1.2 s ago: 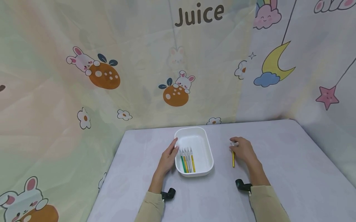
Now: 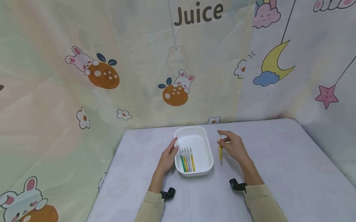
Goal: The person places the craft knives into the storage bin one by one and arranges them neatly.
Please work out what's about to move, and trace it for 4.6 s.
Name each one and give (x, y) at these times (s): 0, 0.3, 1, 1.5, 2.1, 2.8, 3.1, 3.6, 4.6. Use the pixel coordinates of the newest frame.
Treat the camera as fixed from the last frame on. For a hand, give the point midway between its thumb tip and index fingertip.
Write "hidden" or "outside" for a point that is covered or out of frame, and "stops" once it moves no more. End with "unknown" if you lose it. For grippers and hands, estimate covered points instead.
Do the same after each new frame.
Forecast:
yellow-handled craft knife: (221, 149) (219, 147) (214, 145) (212, 142) (204, 147) (198, 151) (196, 153) (194, 155) (195, 159)
right hand: (220, 137) (218, 136) (213, 136) (212, 133) (202, 139) (196, 142) (193, 144) (191, 146) (191, 153)

